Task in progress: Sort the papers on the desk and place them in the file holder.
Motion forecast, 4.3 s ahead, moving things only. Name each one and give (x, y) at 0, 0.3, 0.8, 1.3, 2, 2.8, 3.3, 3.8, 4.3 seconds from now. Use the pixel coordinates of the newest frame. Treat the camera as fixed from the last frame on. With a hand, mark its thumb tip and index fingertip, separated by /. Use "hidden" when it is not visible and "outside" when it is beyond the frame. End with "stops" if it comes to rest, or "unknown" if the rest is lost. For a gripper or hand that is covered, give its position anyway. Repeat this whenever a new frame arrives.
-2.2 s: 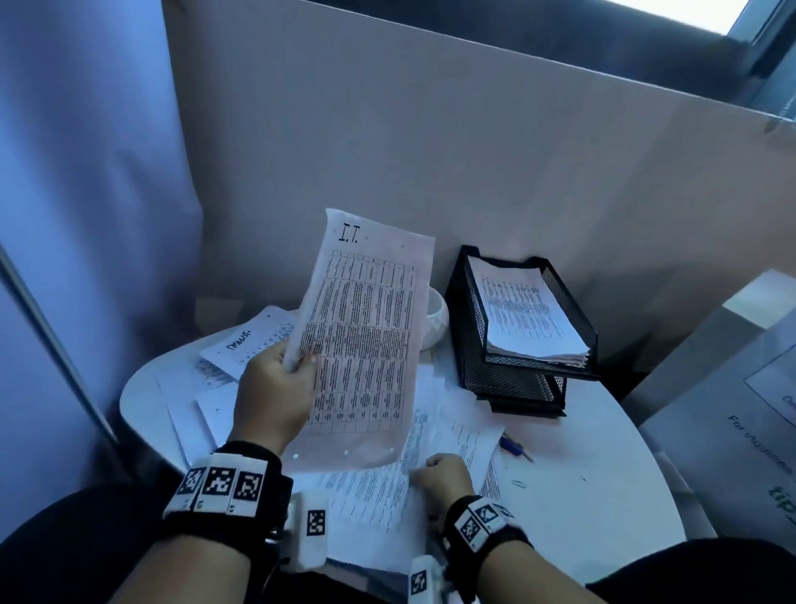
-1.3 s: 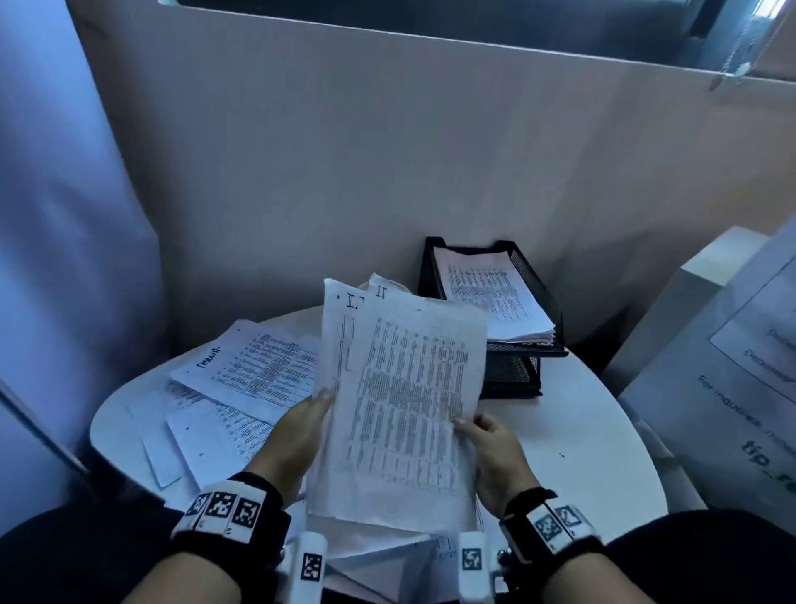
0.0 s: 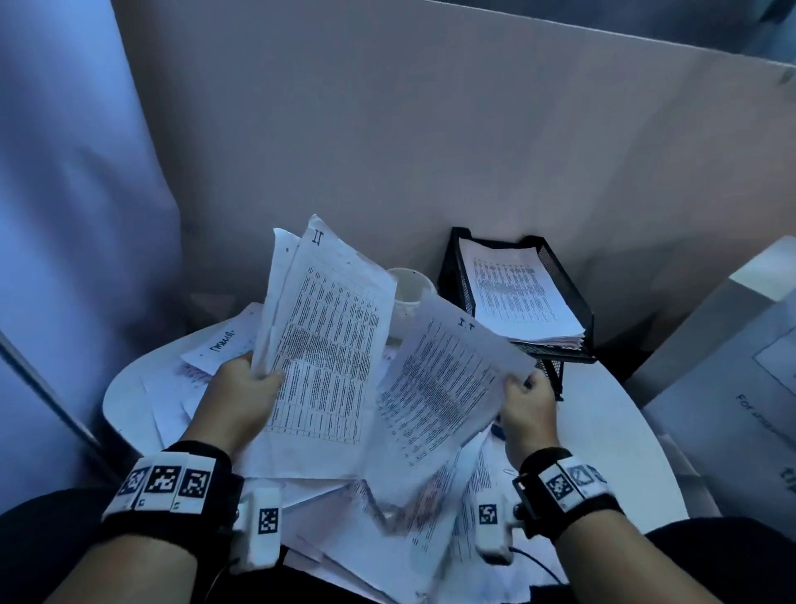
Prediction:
paper bundle with IT and Admin headings: (321, 355) (340, 354) (393, 389) (400, 415) (346, 372) (403, 391) (384, 381) (350, 381) (355, 386)
printed sheet headed I.T: (438, 392) (516, 403) (425, 448) (403, 421) (352, 382) hidden hidden hidden hidden
printed sheet headed Task List: (417, 523) (417, 523) hidden hidden (451, 456) (461, 398) (409, 399) (372, 387) (374, 398)
left hand: (280, 370)/(279, 382) (298, 370)/(300, 379) (359, 417)/(371, 425) (351, 404)/(353, 409) (308, 378)/(306, 387) (368, 397)/(367, 399) (337, 394)/(335, 400) (317, 385)/(314, 400) (313, 391)/(309, 411)
right hand: (504, 374)/(505, 382) (622, 356)/(617, 357) (511, 407)/(514, 399) (497, 423)/(497, 417) (476, 445)/(484, 473) (495, 402)/(484, 394) (483, 430)/(489, 427) (466, 475)/(466, 469) (516, 400)/(521, 403)

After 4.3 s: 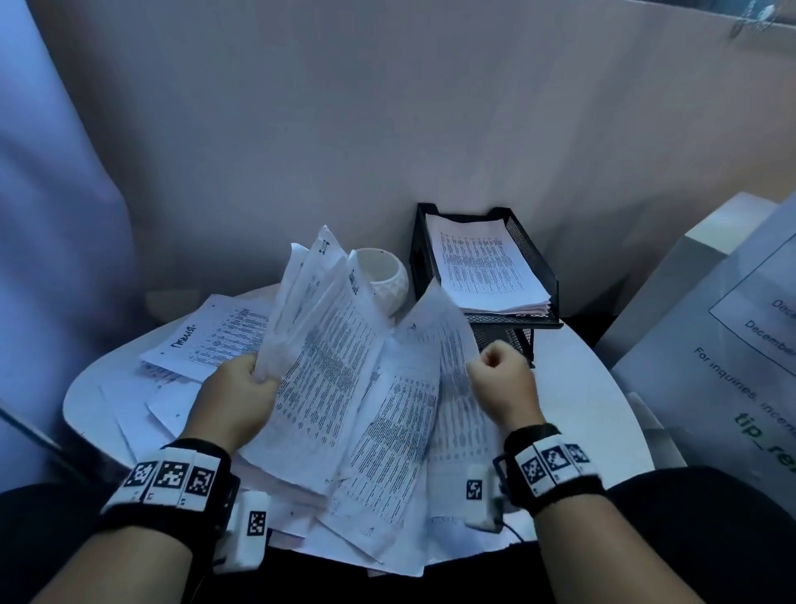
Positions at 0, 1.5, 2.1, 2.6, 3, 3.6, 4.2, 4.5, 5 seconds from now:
paper bundle with IT and Admin headings: (317, 367) (376, 334) (368, 372) (323, 321) (351, 317) (488, 256) (477, 261) stops
left hand: (273, 375)/(270, 395) (325, 373)/(321, 372) (312, 381)/(320, 364) (295, 340)/(303, 331) (312, 354)/(311, 359) (330, 386)/(332, 383) (322, 384)/(328, 385) (322, 387)/(329, 389) (325, 398)/(332, 401)
right hand: (480, 368)/(483, 371) (430, 364)/(430, 346) (422, 373)/(422, 340) (409, 402)/(431, 389) (405, 402)/(397, 405) (516, 312)/(511, 296) (490, 315)/(484, 310) (459, 413)/(459, 415) (449, 399)/(458, 411)

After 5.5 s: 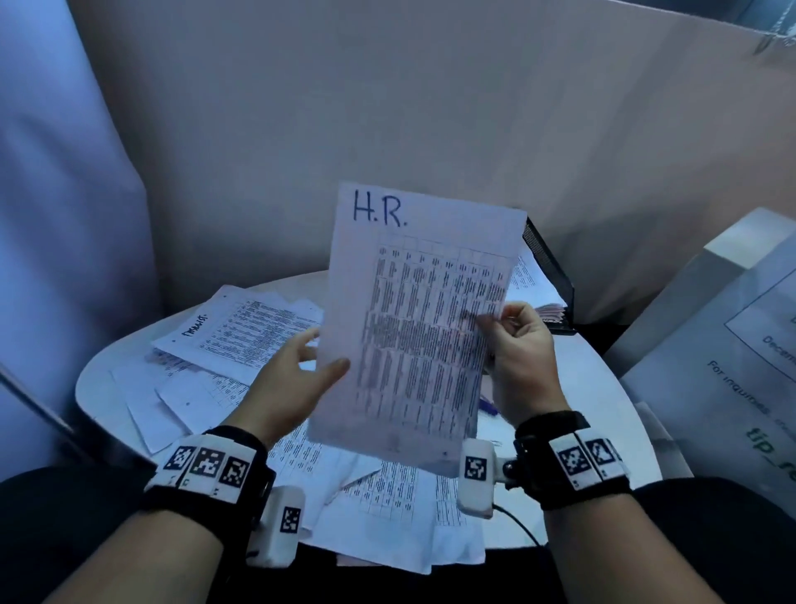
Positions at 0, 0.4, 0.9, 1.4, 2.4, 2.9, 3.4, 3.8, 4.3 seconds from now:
paper bundle with H.R., Admin and Security headings: (417, 330) (364, 368) (360, 378) (336, 376) (378, 405) (345, 401) (358, 408) (352, 403) (384, 394)
printed sheet headed ADMIN: (379, 504) (379, 504) (431, 447) (527, 341) (406, 411) (359, 406) (378, 412) (369, 406) (351, 370)
printed sheet headed ADMIN: (454, 517) (454, 517) (454, 517) (454, 517) (454, 517) (454, 517) (468, 471) (531, 388) (436, 399)
left hand: (348, 356)/(333, 334) (319, 365)/(315, 377) (312, 369)/(304, 380) (283, 372)/(291, 371) (356, 349)/(346, 362) (310, 389)/(313, 393) (321, 399)/(323, 406) (315, 389)/(319, 397) (323, 372)/(339, 362)
right hand: (480, 313)/(494, 317) (447, 396)/(449, 394) (428, 436)/(443, 442) (531, 356)/(528, 354) (435, 401)/(427, 393) (468, 439)/(484, 426) (439, 433)/(448, 444) (519, 330)/(517, 331) (457, 396)/(450, 388)

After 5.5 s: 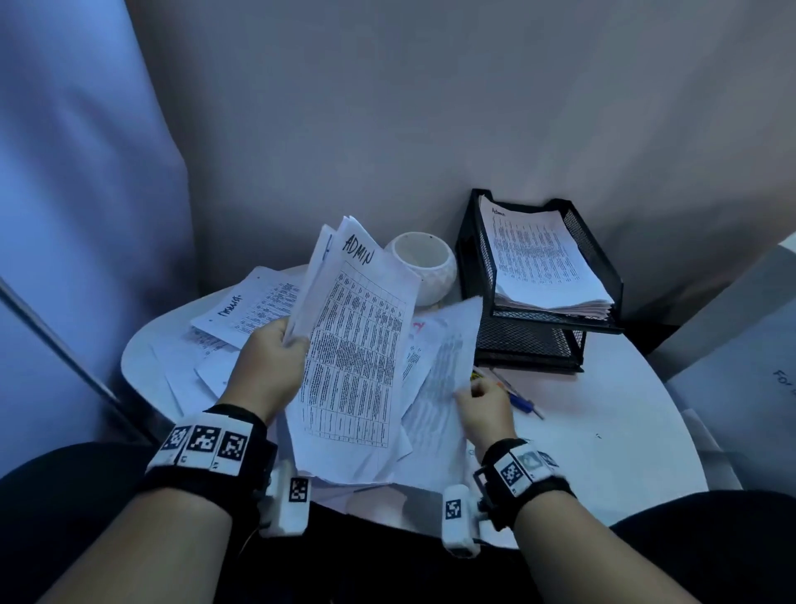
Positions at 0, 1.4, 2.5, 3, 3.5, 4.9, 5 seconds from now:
paper bundle with H.R., Admin and Security headings: (348, 355) (351, 351) (301, 334) (323, 337) (426, 384) (437, 386) (419, 367)
printed sheet with red Security heading: hidden hidden (398, 363) (498, 284) (435, 382) (434, 383) (416, 364)
left hand: (304, 334)/(312, 344) (303, 349)/(307, 348) (268, 337)/(269, 347) (291, 336)/(295, 346) (360, 350)/(381, 363) (377, 394)/(384, 394) (372, 373)/(376, 375)
right hand: (458, 395)/(458, 403) (430, 376)/(426, 374) (413, 374)/(414, 377) (568, 273)/(568, 274) (501, 370)/(493, 365) (471, 429)/(456, 412) (465, 430)/(457, 418)

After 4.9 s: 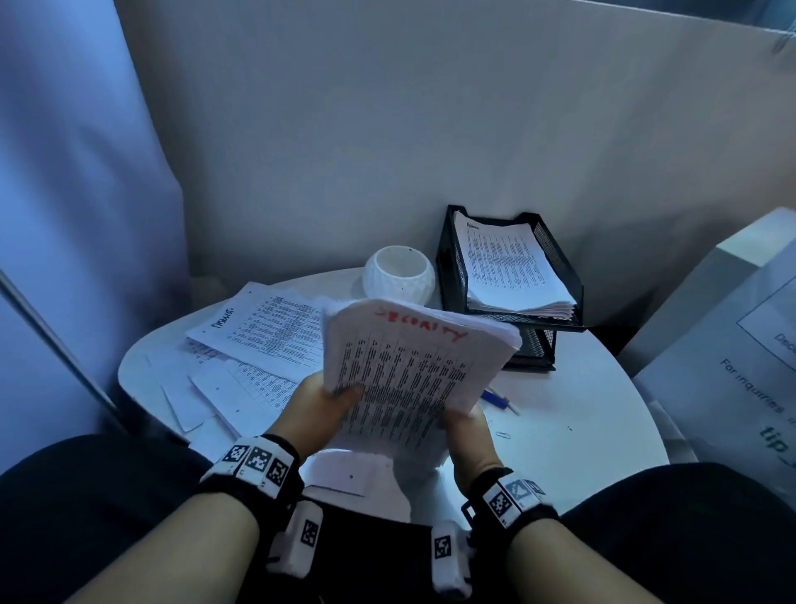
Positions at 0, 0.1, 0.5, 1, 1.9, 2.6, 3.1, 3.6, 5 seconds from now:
paper bundle with H.R., Admin and Security headings: (408, 377) (391, 360) (360, 368) (464, 365) (489, 333) (520, 343) stops
paper bundle with TASKLIST heading: (264, 329) (264, 329) (264, 329) (264, 329) (264, 329) (264, 329) (235, 309) (295, 342) (438, 385)
printed sheet with red Security heading: (408, 377) (391, 360) (360, 368) (464, 365) hidden hidden hidden hidden hidden
left hand: (356, 388)/(362, 387) (350, 368)/(355, 370) (325, 360)/(327, 360) (350, 371)/(347, 383) (350, 379)/(348, 385) (285, 315)/(286, 320) (248, 312)/(249, 318) (312, 335)/(305, 291) (342, 298)/(341, 315)
right hand: (443, 418)/(430, 405) (438, 419)/(431, 410) (408, 421)/(404, 423) (482, 428)/(481, 424) (503, 334)/(502, 347) (362, 344)/(362, 345) (325, 344)/(327, 348) (402, 328)/(395, 297) (462, 359)/(457, 374)

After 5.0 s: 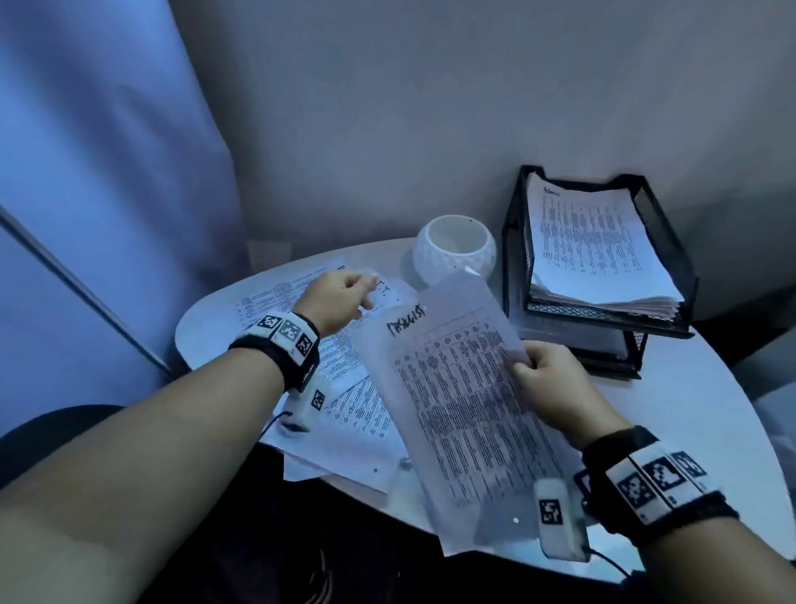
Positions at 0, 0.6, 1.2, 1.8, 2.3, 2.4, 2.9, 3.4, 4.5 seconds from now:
paper bundle with TASKLIST heading: (463, 411) (474, 396) (485, 402) (512, 416) (513, 402) (514, 395) (489, 389) (504, 412) (474, 393)
hole-punched sheet headed I.T.: (348, 342) (342, 341) (330, 333) (327, 342) (404, 326) (433, 348) (486, 385) (504, 408) hidden
hole-punched sheet headed Task List: (361, 423) (361, 423) (361, 423) (361, 423) (361, 423) (361, 423) (361, 423) (390, 403) (452, 377)
left hand: (376, 278)/(376, 297) (324, 337)/(286, 301) (286, 305)/(284, 295) (291, 303)/(295, 302) (337, 317)/(340, 320) (368, 337)/(365, 347) (395, 353)/(388, 352) (361, 404)/(344, 357) (395, 357)/(400, 354)
right hand: (512, 362)/(504, 379) (527, 375)/(504, 374) (540, 381)/(513, 375) (579, 401)/(544, 375) (553, 387)/(531, 353) (550, 381)/(528, 347) (542, 387)/(527, 364) (566, 406)/(546, 386) (564, 348)/(528, 345)

